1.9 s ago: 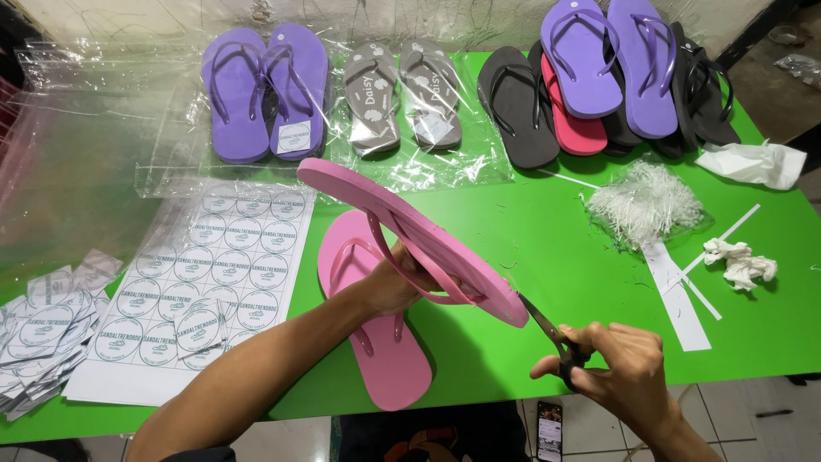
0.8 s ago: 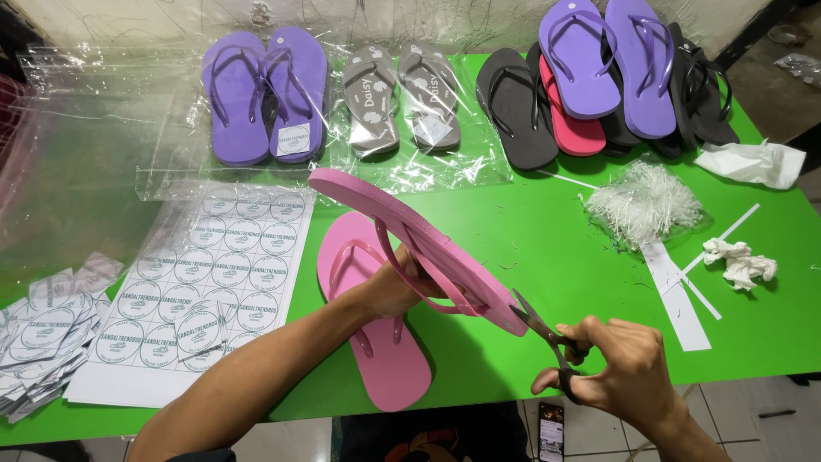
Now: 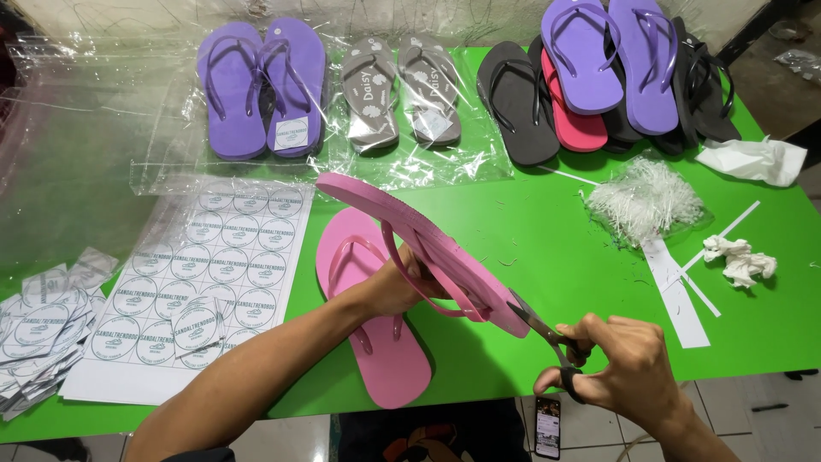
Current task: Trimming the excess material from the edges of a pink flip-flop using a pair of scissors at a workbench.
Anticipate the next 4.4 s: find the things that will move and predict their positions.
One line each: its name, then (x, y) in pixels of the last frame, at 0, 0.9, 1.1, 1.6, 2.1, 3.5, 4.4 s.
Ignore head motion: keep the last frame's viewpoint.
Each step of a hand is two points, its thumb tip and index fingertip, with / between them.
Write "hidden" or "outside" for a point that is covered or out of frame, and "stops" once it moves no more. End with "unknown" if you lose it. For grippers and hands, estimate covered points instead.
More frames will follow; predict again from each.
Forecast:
pink flip-flop: (426, 245) (431, 249) (431, 250) (434, 253) (438, 256) (442, 261) (444, 261)
left hand: (456, 285)/(452, 294) (460, 292)/(464, 291) (460, 293)/(464, 293) (461, 296)/(469, 294) (464, 296)/(473, 293) (464, 301)/(471, 297) (461, 301)/(468, 305)

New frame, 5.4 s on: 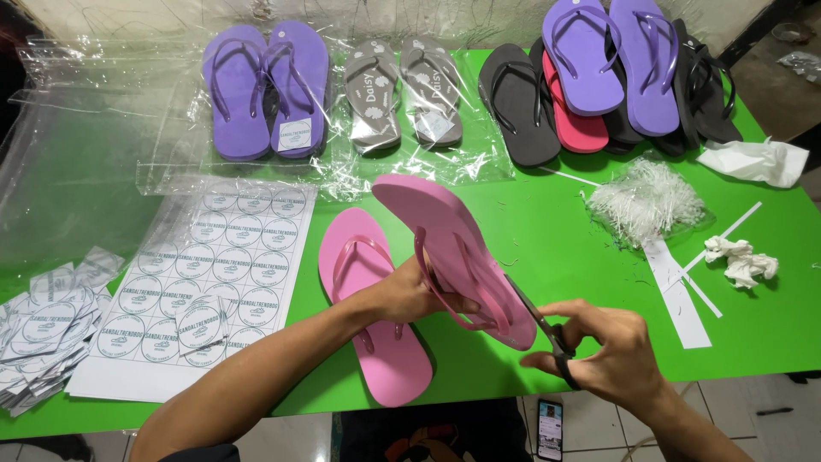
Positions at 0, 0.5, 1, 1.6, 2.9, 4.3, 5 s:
pink flip-flop: (455, 258) (471, 268) (467, 286) (466, 292) (473, 301) (473, 308) (476, 294)
black-handled scissors: (549, 332) (554, 333) (547, 331) (535, 325) (528, 322) (527, 320) (535, 321)
left hand: (476, 309)/(489, 299) (467, 268)/(476, 210) (462, 261)/(456, 261) (460, 265)/(455, 246) (463, 273)/(451, 257) (468, 286)/(470, 278) (463, 274)/(475, 257)
right hand: (529, 369)/(543, 322) (531, 357)/(543, 350) (524, 379)/(547, 339) (526, 348)/(544, 335) (518, 347)/(547, 342) (518, 337)/(546, 332) (546, 339)/(542, 320)

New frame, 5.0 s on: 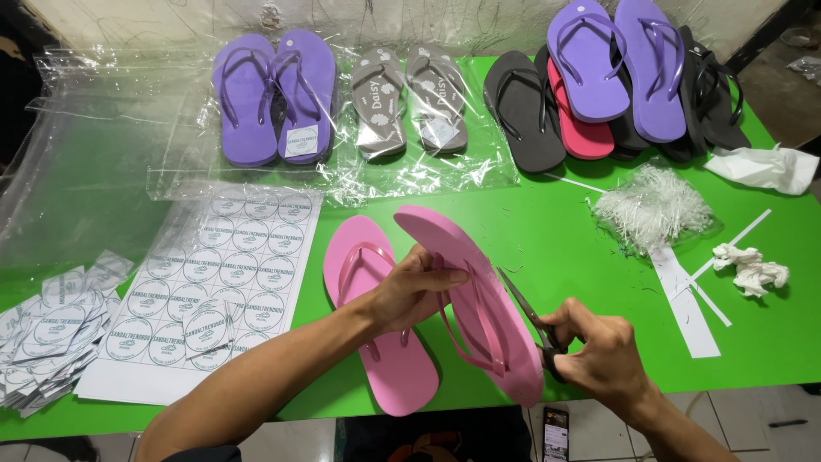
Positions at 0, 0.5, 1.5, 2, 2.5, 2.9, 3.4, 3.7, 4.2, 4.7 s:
pink flip-flop: (478, 299) (481, 296) (493, 331) (498, 331) (499, 335) (497, 334) (499, 337) stops
left hand: (466, 279)/(478, 261) (473, 260)/(479, 225) (464, 265)/(439, 251) (462, 267)/(442, 246) (465, 273)/(447, 251) (464, 273)/(444, 249) (466, 279)/(450, 255) (467, 281)/(448, 256) stops
right hand: (549, 345)/(545, 325) (534, 351)/(552, 338) (507, 367)/(533, 348) (525, 366)/(542, 342) (552, 345)/(542, 330) (545, 343)/(547, 324) (555, 332)/(554, 330) (554, 337)/(548, 318) (543, 329)/(552, 324) (548, 337)/(554, 326)

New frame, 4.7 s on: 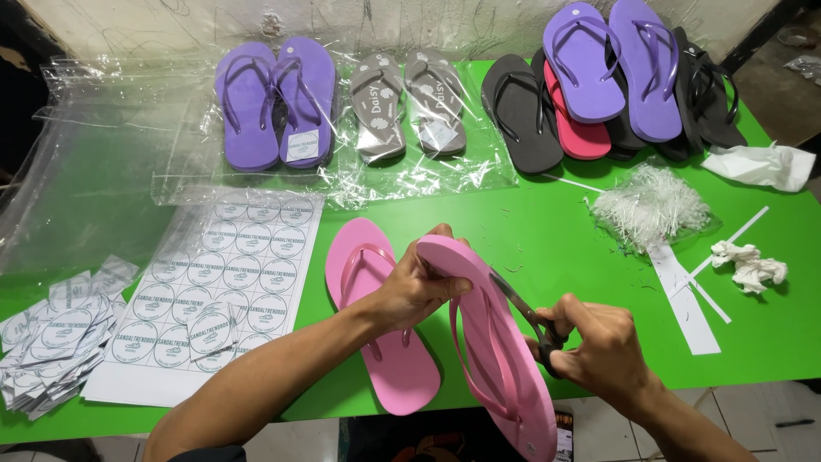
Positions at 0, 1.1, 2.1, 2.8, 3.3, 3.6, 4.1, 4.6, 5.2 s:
pink flip-flop: (494, 339) (491, 340) (490, 341) (487, 341) (486, 340) (484, 339) (482, 337) (477, 340) (475, 338)
black-handled scissors: (532, 318) (537, 317) (540, 314) (547, 302) (562, 317) (563, 316) (563, 310) (561, 310) (573, 307)
left hand: (468, 284)/(448, 260) (471, 289)/(452, 265) (476, 295)/(461, 268) (479, 291)/(464, 269) (484, 294)/(478, 269) stops
right hand: (548, 336)/(553, 325) (520, 346)/(553, 322) (519, 349)/(552, 314) (527, 333)/(569, 313) (540, 348)/(583, 321) (539, 351)/(588, 325) (536, 336)/(596, 326) (539, 345)/(592, 323) (551, 353)/(604, 323)

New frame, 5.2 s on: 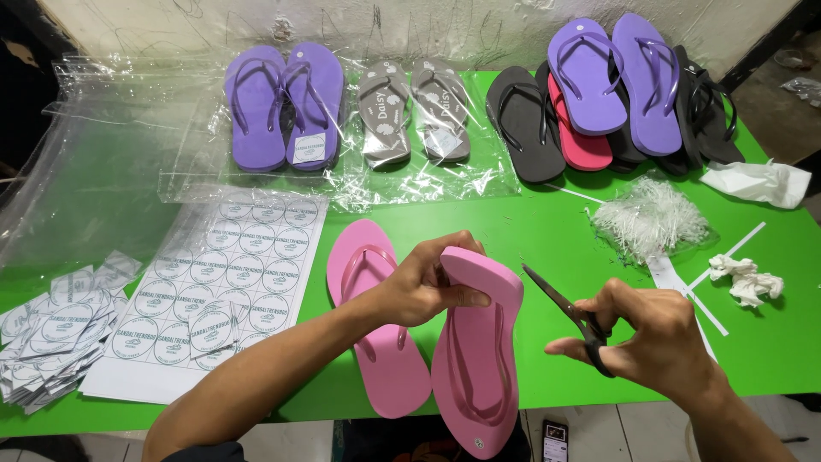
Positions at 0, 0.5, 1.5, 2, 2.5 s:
black-handled scissors: (575, 314) (584, 317) (595, 312) (601, 309) (602, 307)
left hand: (486, 300)/(479, 277) (494, 300)/(486, 284) stops
right hand: (552, 360)/(605, 331) (572, 368)/(625, 337) (591, 369)/(631, 319) (606, 383)/(635, 315) (607, 377)/(644, 315)

